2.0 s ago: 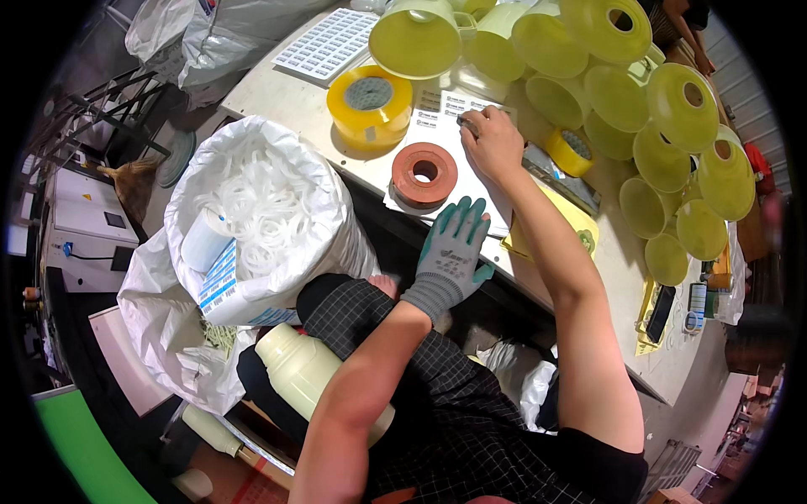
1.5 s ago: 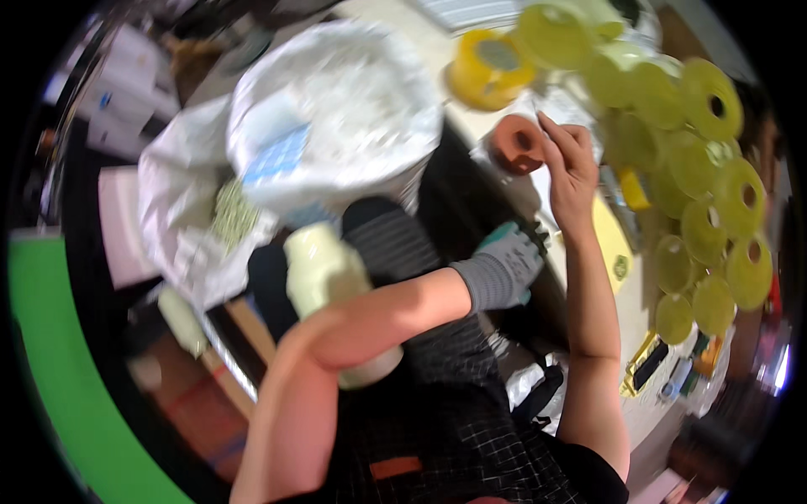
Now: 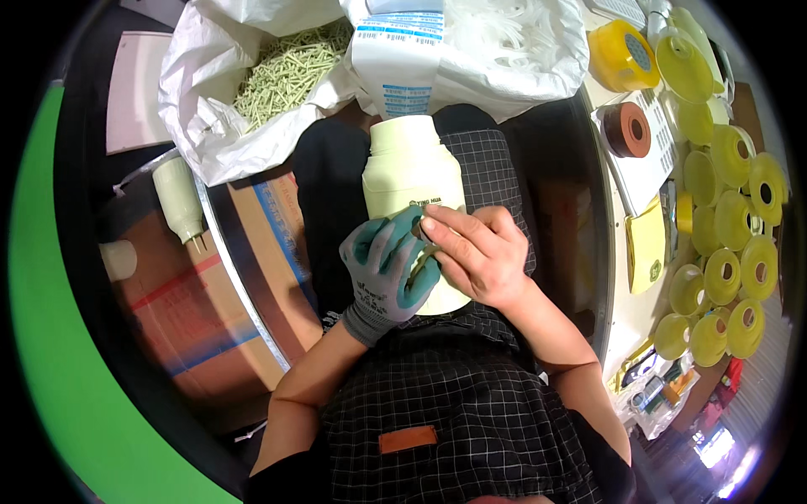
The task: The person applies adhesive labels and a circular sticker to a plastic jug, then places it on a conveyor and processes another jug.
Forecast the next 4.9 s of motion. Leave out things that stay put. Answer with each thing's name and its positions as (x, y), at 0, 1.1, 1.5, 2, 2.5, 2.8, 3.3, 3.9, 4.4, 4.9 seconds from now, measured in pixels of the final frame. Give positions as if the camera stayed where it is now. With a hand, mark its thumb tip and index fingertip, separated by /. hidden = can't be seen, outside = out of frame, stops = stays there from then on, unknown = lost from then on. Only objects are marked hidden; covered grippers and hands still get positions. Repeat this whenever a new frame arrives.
small craft knife: hidden (649, 290) (652, 280) (637, 265) (610, 240) (575, 239) (486, 239) (462, 218) (489, 198) (499, 219)
green flower sticker: (654, 270) (654, 270) (654, 270) (670, 290) (602, 201) (453, 209) (418, 233) (416, 232) (410, 224) (390, 222)
left hand: (431, 260)/(422, 231) (602, 274)/(622, 255) (607, 283)/(632, 264) (611, 286)/(633, 265) (532, 352)/(540, 330) (395, 227)/(410, 228) (389, 231)/(391, 220) (407, 229)/(387, 238) (374, 220)/(356, 221) (389, 254)/(368, 209)
right hand: (448, 240)/(435, 213) (637, 286)/(644, 283) (633, 279)/(640, 276) (660, 304)/(664, 293) (587, 239)/(594, 214) (466, 247)/(456, 224) (476, 243)/(479, 209) (435, 223)/(451, 196) (448, 203)/(476, 178) (457, 220)/(477, 175)

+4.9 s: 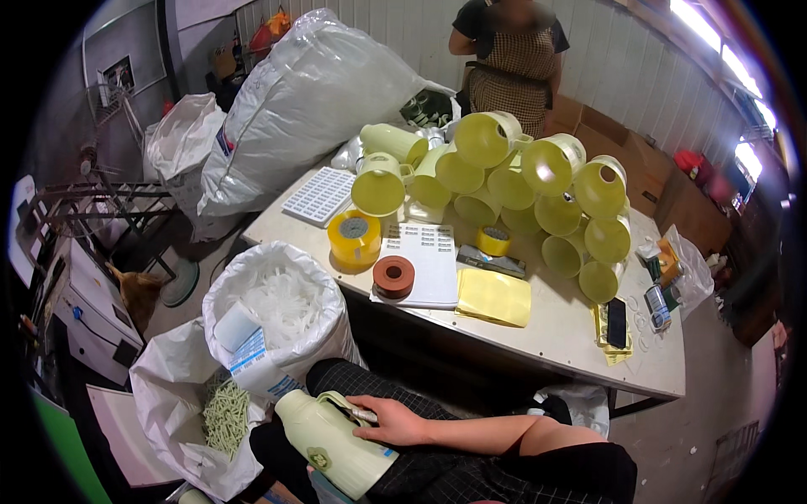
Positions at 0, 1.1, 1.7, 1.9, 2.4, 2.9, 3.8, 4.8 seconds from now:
pale green plastic jug: (333, 444) (420, 142) (409, 154) stops
small craft knife: (361, 413) hidden (554, 279) (554, 283) (552, 295) stops
yellow backing sheet: (493, 297) (493, 297) (493, 297) (493, 297) (487, 294) (456, 342) hidden hidden
left hand: (350, 477)/(314, 461) (408, 455)/(386, 432) (401, 454)/(385, 436) (401, 452)/(384, 434) (405, 455)/(387, 436) (406, 453)/(388, 434) (290, 458)/(272, 449) (234, 382)/(224, 382)
right hand: (357, 431)/(348, 399) (433, 158)/(440, 157) (548, 283)/(559, 275) (530, 299)/(537, 285) (510, 316)/(508, 308) (473, 358)/(466, 351) (479, 347)/(482, 349) (408, 372)/(398, 349)

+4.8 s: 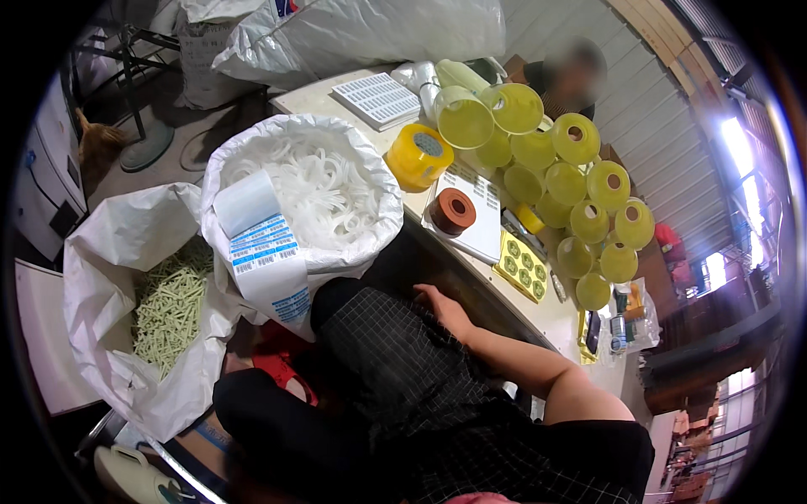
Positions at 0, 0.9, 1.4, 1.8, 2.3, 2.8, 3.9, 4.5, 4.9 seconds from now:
pale green plastic jug: (132, 476) (356, 407) (345, 411) (180, 368) (332, 402) (383, 393) (364, 394) (411, 397) (395, 406)
left hand: (197, 277)/(182, 275) (384, 427)/(350, 416) (379, 421)/(358, 417) (224, 375)/(141, 391) (345, 412)/(281, 397) (379, 403)/(345, 379) (344, 406)/(333, 402) (386, 403)/(364, 378) (287, 316)/(234, 299)
right hand: (423, 315)/(418, 289) (369, 437)/(345, 392) (355, 429)/(333, 391) (230, 382)/(186, 341) (306, 224)/(310, 224) (377, 396)/(382, 376) (376, 436)/(373, 411) (434, 417)/(435, 378) (463, 407)/(435, 360)

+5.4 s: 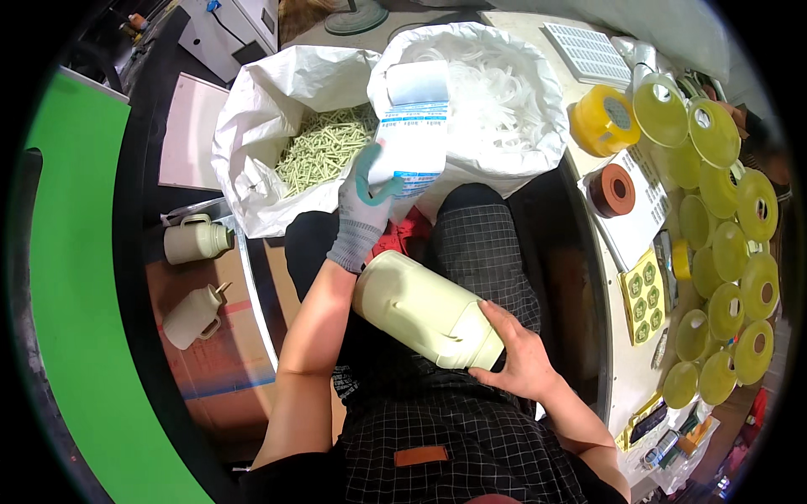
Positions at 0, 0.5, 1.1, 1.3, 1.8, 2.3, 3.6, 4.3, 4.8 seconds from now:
pale green plastic jug: (429, 311) (431, 279) (417, 286) (425, 284) (415, 287) (417, 271) (417, 271) (422, 287) (420, 285)
small craft knife: (659, 352) (659, 352) (659, 352) (659, 352) (659, 352) (657, 337) hidden (464, 290) (469, 287)
clear label with black text: hidden hidden hidden hidden hidden hidden (650, 162) (427, 279) (429, 281)
small blue and white label: hidden (323, 213) (358, 261) (365, 236) hidden hidden hidden hidden hidden
left hand: (398, 181)/(377, 144) (332, 228)/(321, 219) (348, 273)/(339, 264) (340, 286)/(320, 260) (423, 320)/(413, 281) (546, 297)/(572, 262) (585, 274)/(597, 255) (425, 330)/(417, 310) (427, 331)/(417, 311)
right hand: (474, 368)/(484, 303) (467, 357)/(500, 287) (450, 356)/(474, 305) (480, 350)/(505, 269) (426, 239)/(433, 210) (656, 342)/(664, 337) (651, 185)/(649, 167) (454, 296)/(439, 275) (457, 294)/(438, 275)

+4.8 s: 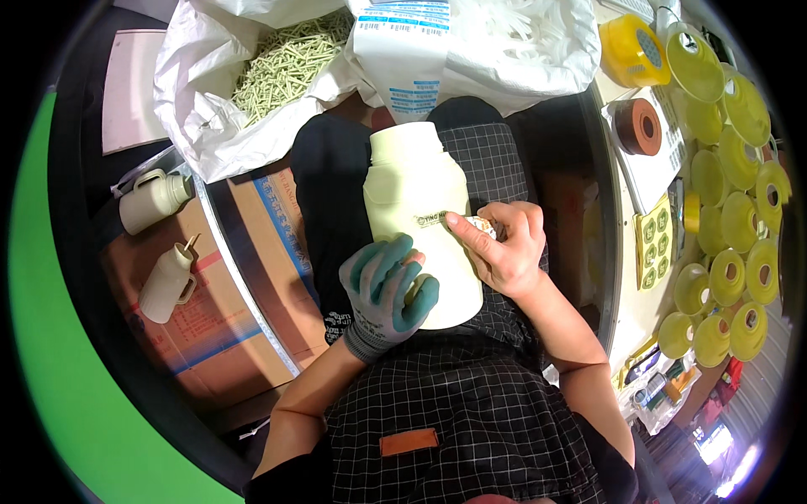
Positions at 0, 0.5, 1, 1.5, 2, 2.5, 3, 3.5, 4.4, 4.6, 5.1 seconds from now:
pale green plastic jug: (420, 224) (426, 224) (443, 252) (529, 241) (529, 241) (529, 241) (529, 241) (418, 233) (699, 190) hidden hidden
small craft knife: (480, 226) (491, 217) (441, 277) (551, 279) (629, 278) (678, 278) (540, 199) (462, 195) hidden hidden hidden
green flower sticker: (651, 232) (651, 232) (651, 232) (651, 232) (651, 232) (646, 267) (483, 228) (425, 228) (710, 148) hidden hidden
left hand: (430, 278)/(419, 257) (428, 272)/(432, 247) (369, 145)/(369, 117) (460, 123)/(468, 87) (628, 217)/(642, 203) (614, 227)/(644, 206) (471, 325)/(460, 274) (452, 310)/(416, 254) (504, 328)/(487, 291) (493, 296)/(512, 265) (455, 269)/(449, 235)
right hand: (465, 232)/(445, 214) (490, 229)/(481, 198) (441, 286)/(441, 257) (648, 246)/(646, 245) (645, 227)/(651, 232) (656, 263)/(668, 269) (503, 207)/(530, 193) (434, 209)/(465, 189) (676, 261)/(693, 258) unknown

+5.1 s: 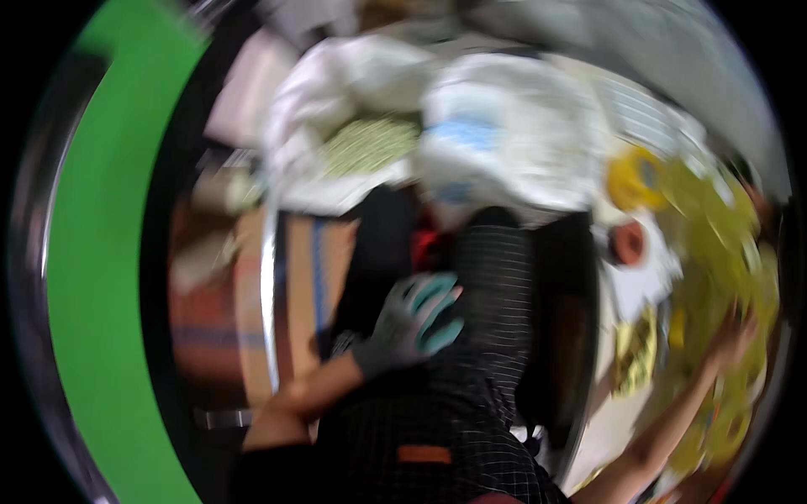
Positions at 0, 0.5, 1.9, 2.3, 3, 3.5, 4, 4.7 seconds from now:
pale green plastic jug: (204, 261) (208, 258) (374, 273) (402, 266) (337, 146) (430, 266) stops
left hand: (451, 326)/(453, 295) (263, 247)/(252, 232) (405, 306)/(388, 274) (423, 312)/(418, 289) (395, 191)/(336, 140) (457, 318)/(445, 256) (456, 301)/(444, 244) (435, 281)/(427, 254)
right hand: (732, 300)/(744, 300) (587, 283)/(597, 263) (390, 296)/(415, 238) (409, 299)/(421, 253) (465, 175)/(478, 137) (540, 141)/(538, 138) (468, 250)/(477, 237) (430, 310)/(445, 287)

